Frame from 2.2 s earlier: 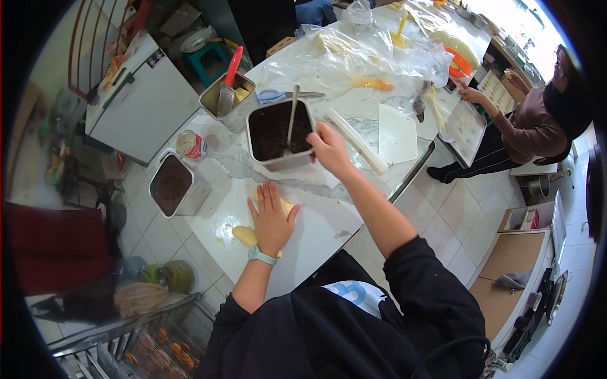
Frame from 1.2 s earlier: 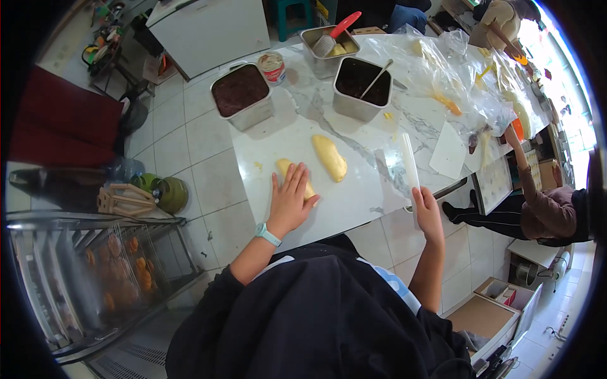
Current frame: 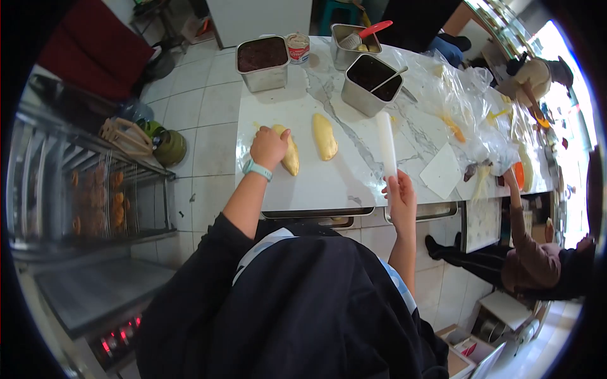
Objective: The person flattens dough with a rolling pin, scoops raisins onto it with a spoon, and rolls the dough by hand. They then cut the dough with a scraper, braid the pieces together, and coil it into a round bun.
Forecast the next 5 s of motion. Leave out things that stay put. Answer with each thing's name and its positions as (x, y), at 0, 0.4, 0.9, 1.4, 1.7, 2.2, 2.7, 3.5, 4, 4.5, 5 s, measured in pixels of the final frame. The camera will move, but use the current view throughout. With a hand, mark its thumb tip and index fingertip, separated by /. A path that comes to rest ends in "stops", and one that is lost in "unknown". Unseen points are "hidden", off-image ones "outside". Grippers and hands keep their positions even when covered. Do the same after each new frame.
white rolling pin: (389, 157) (436, 176) (417, 157) (336, 145) (270, 157) (262, 150) (259, 123) (269, 159) (270, 168) (273, 178) (276, 194)
yellow dough piece: (288, 152) (287, 151) (284, 174) (274, 162) (276, 168) stops
left hand: (289, 131)/(268, 135) (286, 129)/(275, 125) (277, 150)/(275, 137) (296, 172)/(289, 148) (250, 154)/(242, 140) (250, 143)/(245, 143) (243, 108)/(241, 119) (257, 150)/(251, 130) (258, 171)/(252, 153) (260, 170)/(254, 155) (261, 199)/(255, 176)
right hand: (391, 176)/(390, 170) (432, 187)/(426, 183) (419, 174)/(414, 170) (356, 169)/(361, 156) (300, 164)/(299, 149) (280, 146)/(281, 136) (272, 111)/(285, 117) (285, 149)/(286, 128) (292, 172)/(287, 157) (294, 181)/(292, 168) (305, 198)/(301, 181)

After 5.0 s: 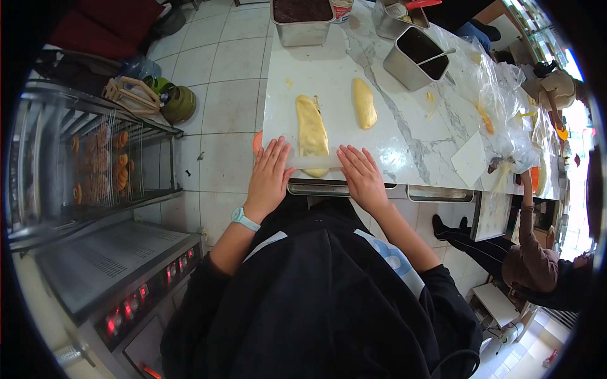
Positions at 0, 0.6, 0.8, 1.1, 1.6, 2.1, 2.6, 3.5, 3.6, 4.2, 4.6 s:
white rolling pin: (314, 162) (317, 172) (317, 170) (317, 163) (318, 163) (317, 147) (315, 139) (313, 102) (312, 93) (321, 68) (376, 97)
left hand: (292, 164)/(287, 139) (298, 166)/(294, 143) (299, 167)/(295, 146) (299, 158)/(292, 145) (302, 155)/(292, 152) (302, 131)/(289, 137) (297, 128)/(286, 125) (296, 91)/(285, 91) (296, 78)/(286, 83) (299, 57)/(290, 46) (325, 113)/(314, 85)
right hand: (342, 168)/(340, 150) (337, 175)/(335, 158) (338, 175)/(335, 159) (338, 171)/(336, 154) (338, 169)/(335, 151) (335, 150)/(337, 137) (336, 137)/(337, 124) (332, 99)/(330, 90) (331, 84)/(332, 81) (335, 78)/(348, 68) (379, 117)/(386, 116)

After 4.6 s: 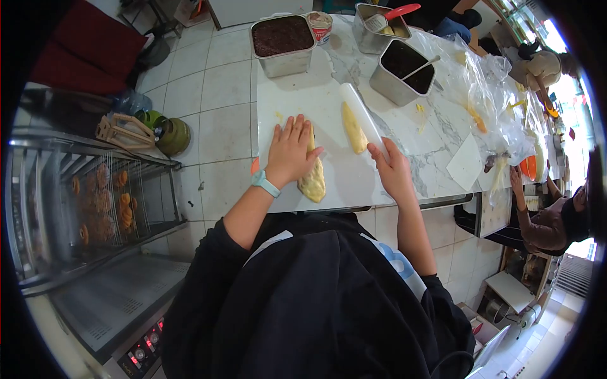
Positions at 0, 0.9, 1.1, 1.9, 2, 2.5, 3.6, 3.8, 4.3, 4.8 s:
white rolling pin: (365, 123) (364, 159) (364, 158) (395, 157) (393, 157) (415, 154) (419, 155) (419, 155) (419, 155) (416, 149)
yellow dough piece: (312, 171) (306, 157) (307, 159) (306, 154) (307, 158) (307, 154) (305, 160) (306, 160) (307, 162) (306, 154)
left hand: (317, 144)/(304, 116) (333, 210)/(327, 176) (336, 215)/(332, 181) (325, 185)/(325, 163) (327, 194)/(330, 174) (324, 191)/(335, 174) (319, 183)/(324, 180) (319, 181)/(322, 178) (306, 126)/(309, 121) (331, 199)/(334, 168)
right hand: (371, 143)/(377, 140) (369, 180)/(374, 174) (371, 179)/(375, 173) (398, 176)/(399, 174) (396, 176)/(403, 171) (413, 165)/(424, 160) (330, 189)/(332, 187) (332, 189)/(333, 187) (324, 180)/(325, 165) (416, 166)/(430, 154)

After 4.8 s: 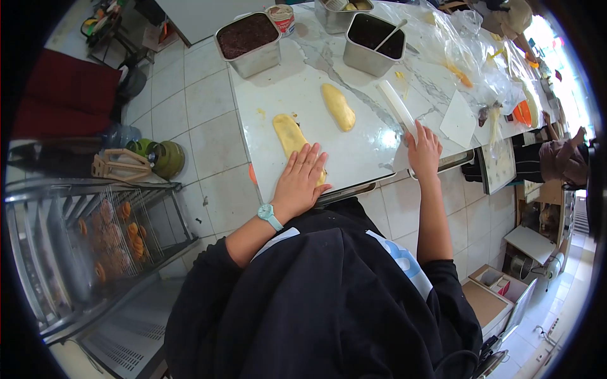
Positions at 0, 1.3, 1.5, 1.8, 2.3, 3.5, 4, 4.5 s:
white rolling pin: (404, 115) (335, 87) (332, 83) (328, 80) (329, 76) (332, 95) (347, 115) (346, 125)
yellow dough piece: (296, 144) (304, 153) stops
left hand: (329, 182)/(325, 151) (313, 79)/(303, 73) (310, 70)/(301, 75) (307, 62)/(300, 73) (311, 77)/(311, 69) (311, 78)/(303, 70) (327, 117)/(316, 96) (325, 116)/(312, 92)
right hand: (409, 133)/(419, 118) (351, 83)/(356, 74) (348, 77)/(354, 73) (346, 81)/(349, 74) (343, 78)/(346, 70) (352, 83)/(350, 78) (373, 119)/(369, 102) (364, 109)/(364, 91)

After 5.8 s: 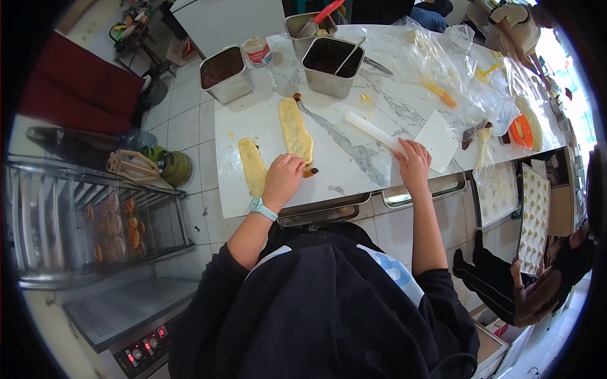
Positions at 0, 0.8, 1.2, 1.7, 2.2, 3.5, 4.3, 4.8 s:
white plastic dough scraper: (437, 140) (437, 140) (437, 140) (437, 140) (437, 140) (437, 140) (438, 143) (427, 119)
left hand: (303, 164)/(301, 161) (292, 156)/(290, 155) (298, 164)/(297, 159) (286, 115)/(285, 106) (297, 116)/(306, 108) (304, 180)/(305, 157) (295, 107)/(285, 90) (305, 165)/(294, 139)
right hand: (397, 150)/(401, 138) (303, 155)/(305, 151) (320, 151)/(315, 148) (299, 102)/(294, 99) (318, 114)/(320, 111) (324, 170)/(311, 152) (424, 150)/(459, 154) (421, 120)/(440, 119)

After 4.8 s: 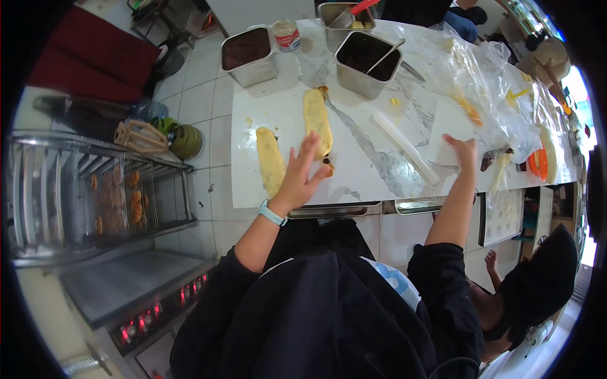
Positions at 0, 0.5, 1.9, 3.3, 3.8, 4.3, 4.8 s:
yellow dough piece: (271, 163) (269, 165) (263, 153) (260, 153) (260, 156) (260, 158) (268, 163)
white plastic dough scraper: (451, 134) (367, 148) (259, 146) (261, 149) (265, 151) (265, 159) (442, 165)
left hand: (326, 167)/(317, 137) (278, 169)/(274, 139) (269, 184)/(264, 151) (268, 193)/(270, 178) (268, 193)/(268, 179) (268, 193)/(266, 179) (268, 194)/(273, 182)
right hand: (446, 134)/(464, 135) (376, 153)/(391, 142) (262, 168)/(267, 153) (265, 176)/(271, 158) (269, 171)/(275, 155) (269, 182)/(277, 165) (454, 171)/(473, 176)

